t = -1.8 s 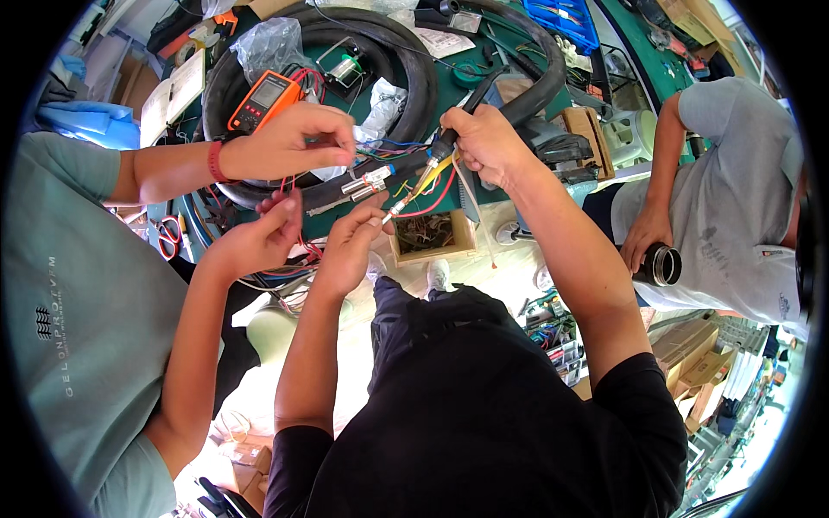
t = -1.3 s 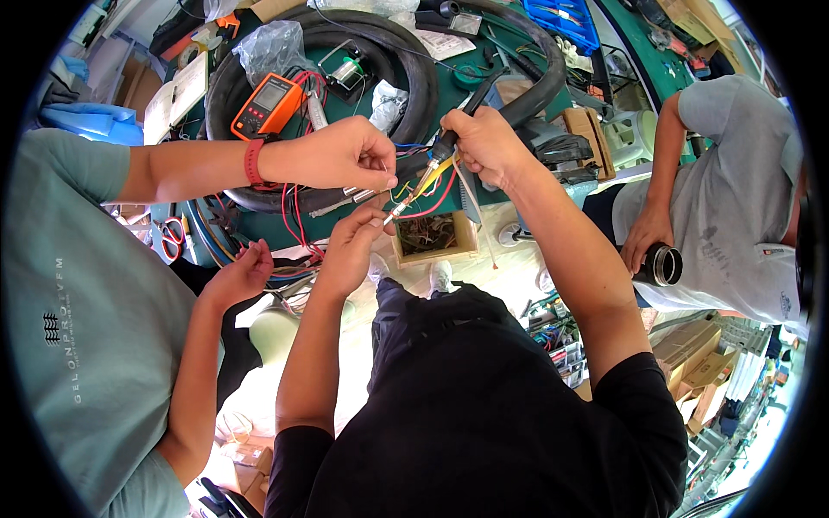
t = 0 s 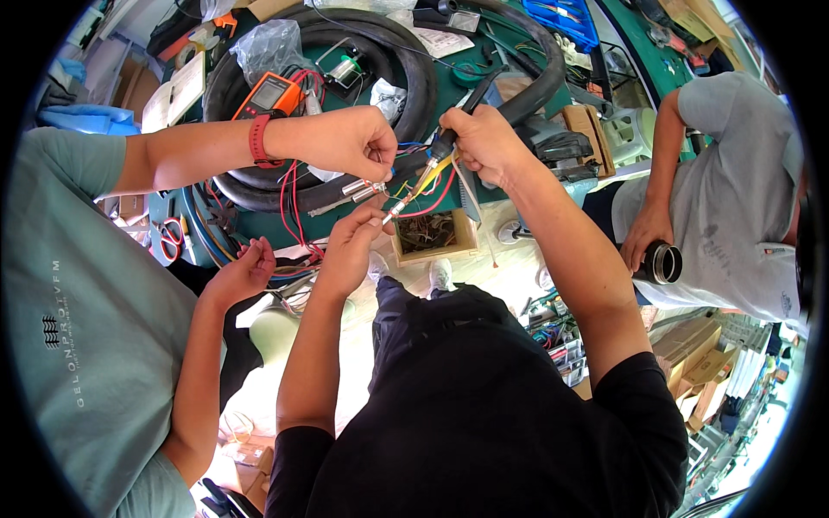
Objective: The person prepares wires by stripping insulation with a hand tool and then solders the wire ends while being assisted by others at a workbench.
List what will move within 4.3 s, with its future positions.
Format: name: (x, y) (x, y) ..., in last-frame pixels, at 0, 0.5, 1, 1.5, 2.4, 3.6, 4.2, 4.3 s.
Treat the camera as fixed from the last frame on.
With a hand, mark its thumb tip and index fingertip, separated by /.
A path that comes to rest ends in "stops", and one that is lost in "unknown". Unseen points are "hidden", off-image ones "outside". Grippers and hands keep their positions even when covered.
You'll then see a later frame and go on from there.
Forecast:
left hand: (377, 222)/(388, 234) (377, 223)/(386, 234) (377, 222)/(388, 232) (376, 222)/(387, 232) (376, 221)/(388, 230) (387, 217)/(387, 224) (391, 222)/(382, 215) (391, 222)/(381, 215)

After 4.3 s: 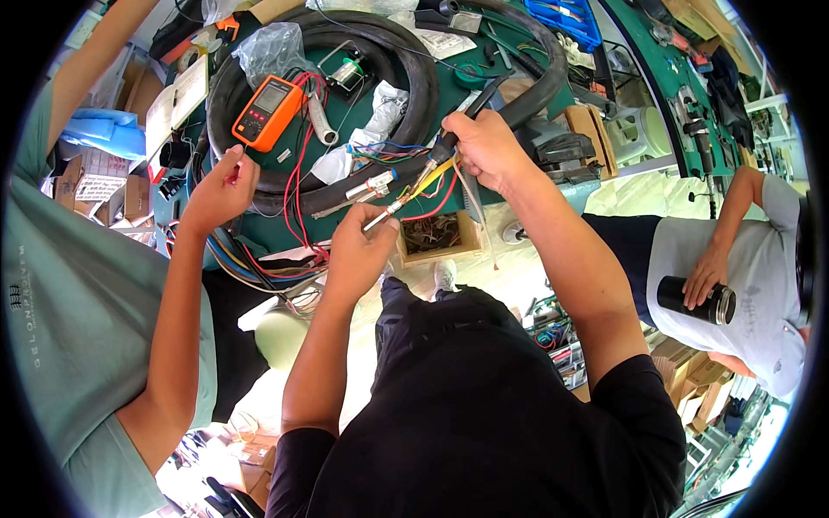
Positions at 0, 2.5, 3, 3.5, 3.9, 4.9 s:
black-handled soldering iron: (455, 132) (488, 220) (488, 223) (482, 222) stops
right hand: (445, 120)/(453, 136) (481, 214)/(476, 199) (478, 221)/(475, 207) (471, 220)/(466, 204) stops

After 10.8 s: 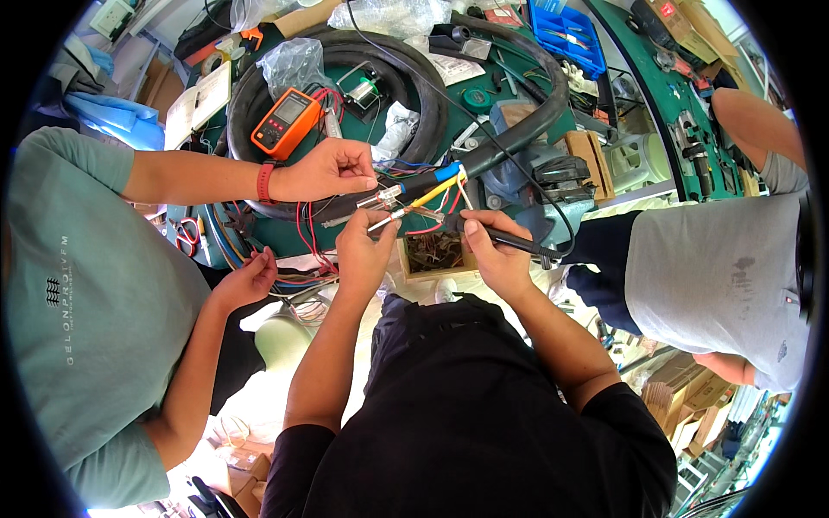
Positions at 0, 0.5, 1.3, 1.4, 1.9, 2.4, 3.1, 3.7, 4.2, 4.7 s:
black-handled soldering iron: (477, 231) (477, 230) (477, 230) (478, 229) (477, 229) (477, 230) (507, 210) (538, 177) (553, 110) (557, 50)
left hand: (395, 224)/(383, 219) (397, 224)/(385, 218) (396, 224)/(384, 220) (396, 224)/(384, 219) (396, 224)/(384, 220) (395, 224)/(383, 220) (394, 226)/(381, 219) (400, 222)/(385, 210) (380, 245)/(362, 232) (335, 257)/(327, 253)
right hand: (468, 225)/(463, 215) (469, 224)/(464, 216) (468, 224)/(464, 215) (469, 223)/(465, 215) (469, 223)/(464, 215) (469, 223)/(464, 215) (514, 195)/(495, 201) (547, 158)/(526, 169) (575, 88)/(554, 102) (594, 33)/(564, 39)

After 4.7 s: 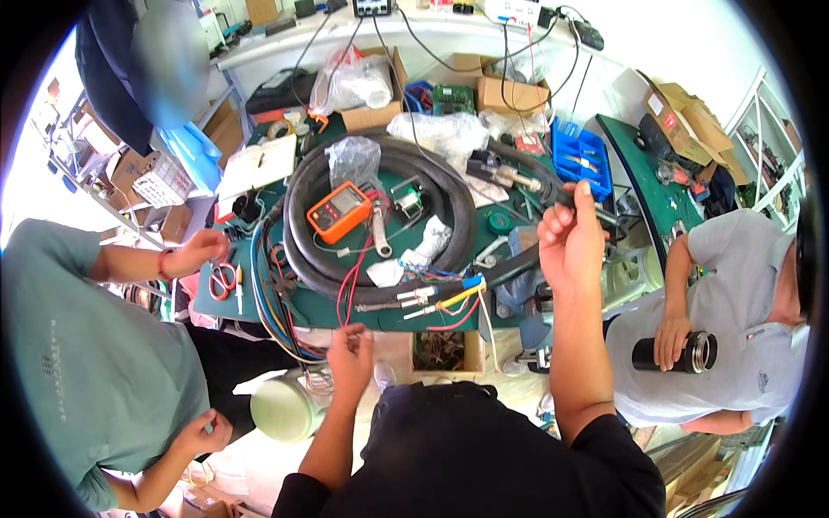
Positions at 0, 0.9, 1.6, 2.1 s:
black-handled soldering iron: (562, 198) (558, 199) (555, 231) (554, 221)
left hand: (368, 335)/(360, 331) (405, 153)/(402, 149) (472, 175)/(477, 153) (480, 161)/(490, 141)
right hand: (588, 185)/(568, 190) (580, 202)/(570, 208) (578, 238)/(562, 233) (574, 226)/(560, 221)

